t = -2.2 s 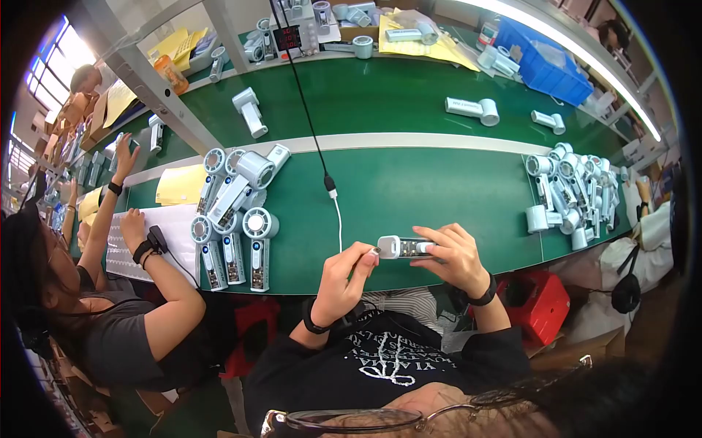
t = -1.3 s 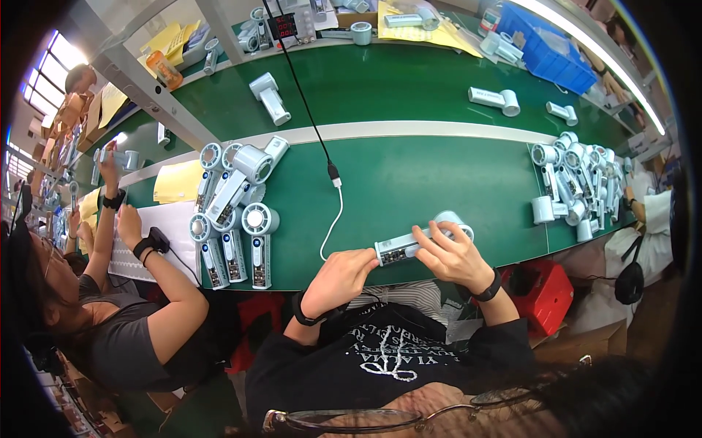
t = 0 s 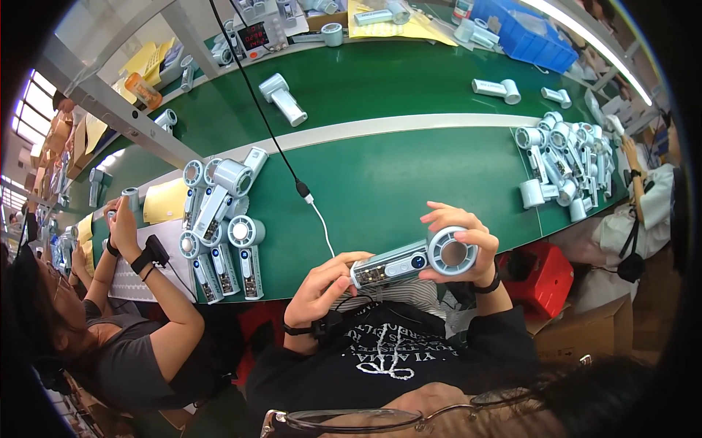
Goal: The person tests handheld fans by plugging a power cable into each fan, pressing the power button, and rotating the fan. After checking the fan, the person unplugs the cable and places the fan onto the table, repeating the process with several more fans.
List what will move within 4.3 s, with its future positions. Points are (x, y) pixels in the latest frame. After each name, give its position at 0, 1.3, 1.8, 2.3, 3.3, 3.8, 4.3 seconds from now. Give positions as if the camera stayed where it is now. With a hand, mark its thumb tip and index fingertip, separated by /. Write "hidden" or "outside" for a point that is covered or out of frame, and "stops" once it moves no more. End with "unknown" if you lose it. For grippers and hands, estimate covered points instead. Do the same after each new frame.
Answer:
light blue handheld fan: (416, 260) (417, 76) (516, 79) stops
light blue handheld fan: (282, 99) (282, 99) (312, 84) (322, 102) (411, 207) (358, 193) (292, 198)
light blue handheld fan: (166, 120) (166, 120) (166, 120) (166, 120) (166, 120) (166, 120) (252, 95)
white charging cable with black lead: (324, 223) (312, 233) (299, 236) (310, 235) (331, 218) (325, 203) (306, 244)
left hand: (348, 279)/(352, 292) (307, 291)/(319, 306) (312, 288)/(312, 306) (312, 280)/(324, 297) (378, 252)/(378, 260) (347, 242)/(352, 246) (286, 255)/(301, 255)
right hand: (417, 280)/(455, 231) (439, 70)/(457, 70) (348, 98)/(360, 86) (358, 130)/(362, 104) (397, 216)/(405, 178) (352, 226)/(350, 173) (263, 119)/(258, 105)

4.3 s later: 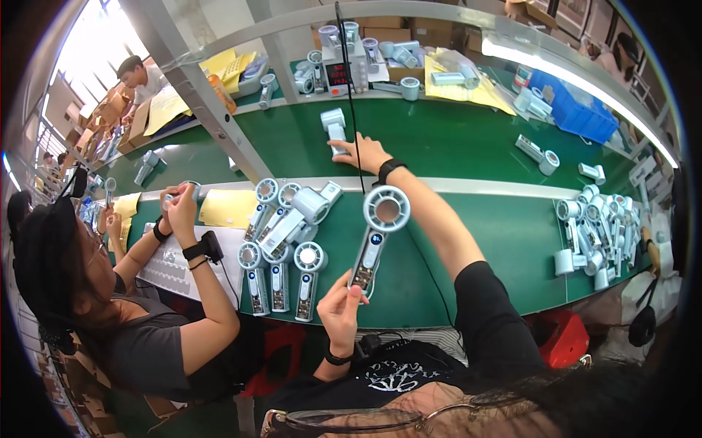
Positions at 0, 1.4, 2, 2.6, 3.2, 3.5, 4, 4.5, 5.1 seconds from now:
light blue handheld fan: (375, 235) (595, 306) (549, 246) (529, 226) (485, 144) stops
light blue handheld fan: (335, 130) (430, 237) (430, 237) (430, 237) (430, 237) (430, 237) (411, 244) (444, 235) (450, 236)
white charging cable with black lead: (371, 279) (384, 257) (381, 256) (380, 254) (378, 253) (376, 255) (377, 255) (380, 259) (381, 260)
left hand: (352, 285)/(363, 288) (375, 298)/(376, 310) (394, 292)/(394, 302) (392, 290)/(393, 298) (372, 290)/(376, 296) (371, 292)/(375, 298) (378, 290)/(381, 295) (420, 294)/(420, 299) (428, 291)/(428, 290)
right hand: (340, 155)/(336, 141) (612, 304)/(601, 228) (566, 253)/(575, 233) (527, 207)/(499, 197) (431, 152)/(450, 143) (429, 243)/(461, 228) (429, 257)/(431, 230) (449, 257)/(434, 244) (454, 251)/(436, 235)

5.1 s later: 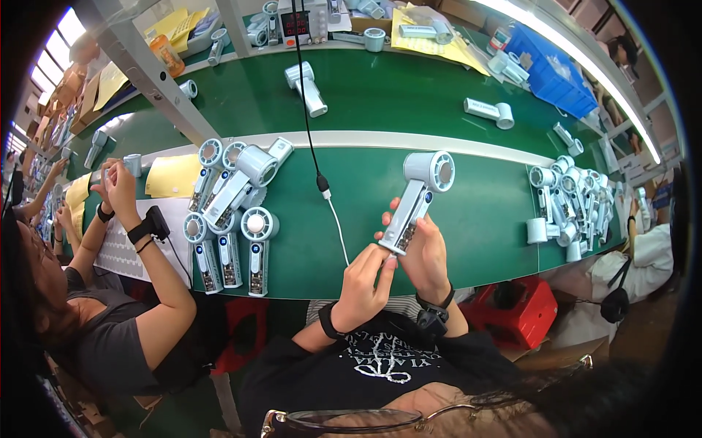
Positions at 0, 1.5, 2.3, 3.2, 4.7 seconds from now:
light blue handheld fan: (417, 200) (427, 216) (416, 223) (397, 223) (479, 124)
light blue handheld fan: (306, 89) (306, 89) (306, 89) (388, 192) (393, 198)
left hand: (392, 261)/(392, 259) (383, 263)/(383, 262) (374, 266)/(372, 271) (348, 265)/(345, 278) (360, 264)/(358, 272)
right hand: (421, 216)/(400, 198) (394, 240)/(419, 208) (411, 254)/(418, 209) (409, 234)/(404, 200) (489, 120)/(509, 109)

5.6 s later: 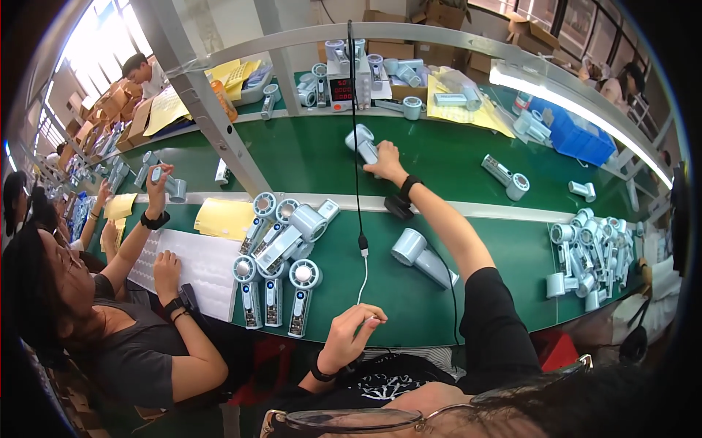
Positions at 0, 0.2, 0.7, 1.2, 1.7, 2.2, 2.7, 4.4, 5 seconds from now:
light blue handheld fan: (363, 145) (378, 156) (485, 270) (471, 279) (480, 280) (461, 302) (459, 327) (545, 330) (482, 175)
white charging cable with black lead: (365, 277) (364, 277) (387, 286) (397, 281) (395, 281) (393, 279) (391, 279) (372, 277) (369, 276)
left hand: (377, 317)/(374, 324) (375, 317)/(372, 324) (435, 320)/(436, 323) (435, 313)/(434, 318) (426, 315)/(422, 321) (406, 329)/(401, 332) (395, 316)/(396, 327) (372, 304)/(366, 320) (364, 300)/(359, 315)
right hand: (366, 164)/(378, 150) (395, 173)/(395, 149) (467, 273)/(450, 256) (453, 281)/(442, 267) (434, 295)/(446, 275) (443, 329)/(483, 271) (451, 340)/(496, 308) (574, 334)/(588, 251) (499, 167)/(499, 157)

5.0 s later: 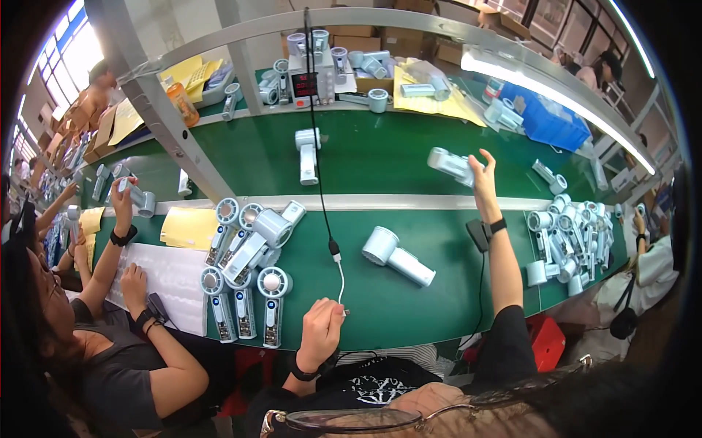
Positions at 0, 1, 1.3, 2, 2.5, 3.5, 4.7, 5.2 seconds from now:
light blue handheld fan: (456, 166) (564, 206) stops
light blue handheld fan: (308, 154) (338, 150) (437, 217) (470, 289) (463, 292) (441, 330) (451, 180) (494, 197)
white charging cable with black lead: (342, 279) (343, 282) (343, 286) (372, 285) (372, 278) (363, 277) (342, 277) (340, 279)
left hand: (339, 304)/(336, 320) (340, 316)/(337, 330) (370, 318)/(371, 326) (416, 317)/(414, 320) (406, 322)/(403, 321) (377, 323)/(375, 334) (352, 311)/(352, 319) (341, 316)/(343, 325)
right hand: (474, 158)/(473, 148) (357, 171)/(360, 145) (418, 222)/(411, 195) (433, 294)/(443, 255) (417, 315)/(446, 265) (434, 346)/(485, 314) (451, 156)/(477, 138) (338, 160)/(361, 150)

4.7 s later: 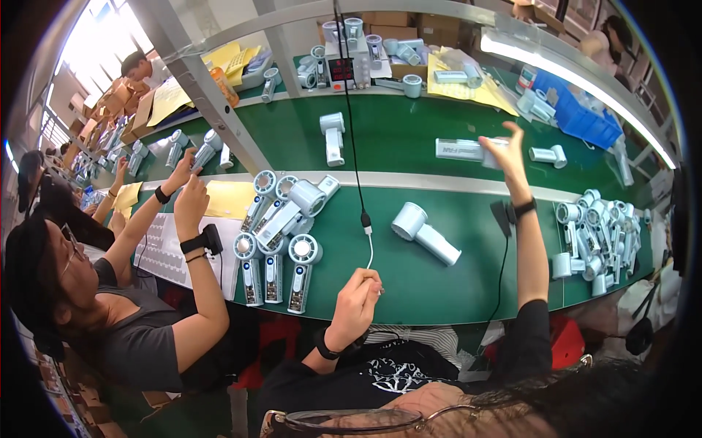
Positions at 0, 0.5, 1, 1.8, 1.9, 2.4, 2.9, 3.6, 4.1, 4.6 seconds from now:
light blue handheld fan: (474, 151) (515, 169) stops
light blue handheld fan: (332, 138) (332, 138) (354, 134) (489, 257) (487, 257) (491, 256) (472, 272) (467, 300) (464, 303) (592, 325)
white charging cable with black lead: (371, 249) (368, 250) (370, 254) (402, 261) (401, 262) (399, 258) (397, 253) (394, 251) (394, 251) (370, 256)
left hand: (377, 283)/(377, 291) (366, 286)/(367, 296) (365, 293)/(367, 303) (446, 300)/(446, 302) (444, 299)/(443, 303) (432, 293)/(429, 302) (417, 307)/(413, 309) (399, 298)/(397, 309) (398, 301)/(391, 313) (348, 284)/(354, 302)
right hand: (482, 140)/(508, 124) (374, 141)/(397, 132) (384, 149)/(385, 124) (480, 266)/(461, 242) (477, 267)/(460, 242) (443, 277)/(462, 242) (447, 297)/(482, 248) (453, 317)/(494, 279) (451, 323)/(497, 283) (596, 316)/(603, 265)

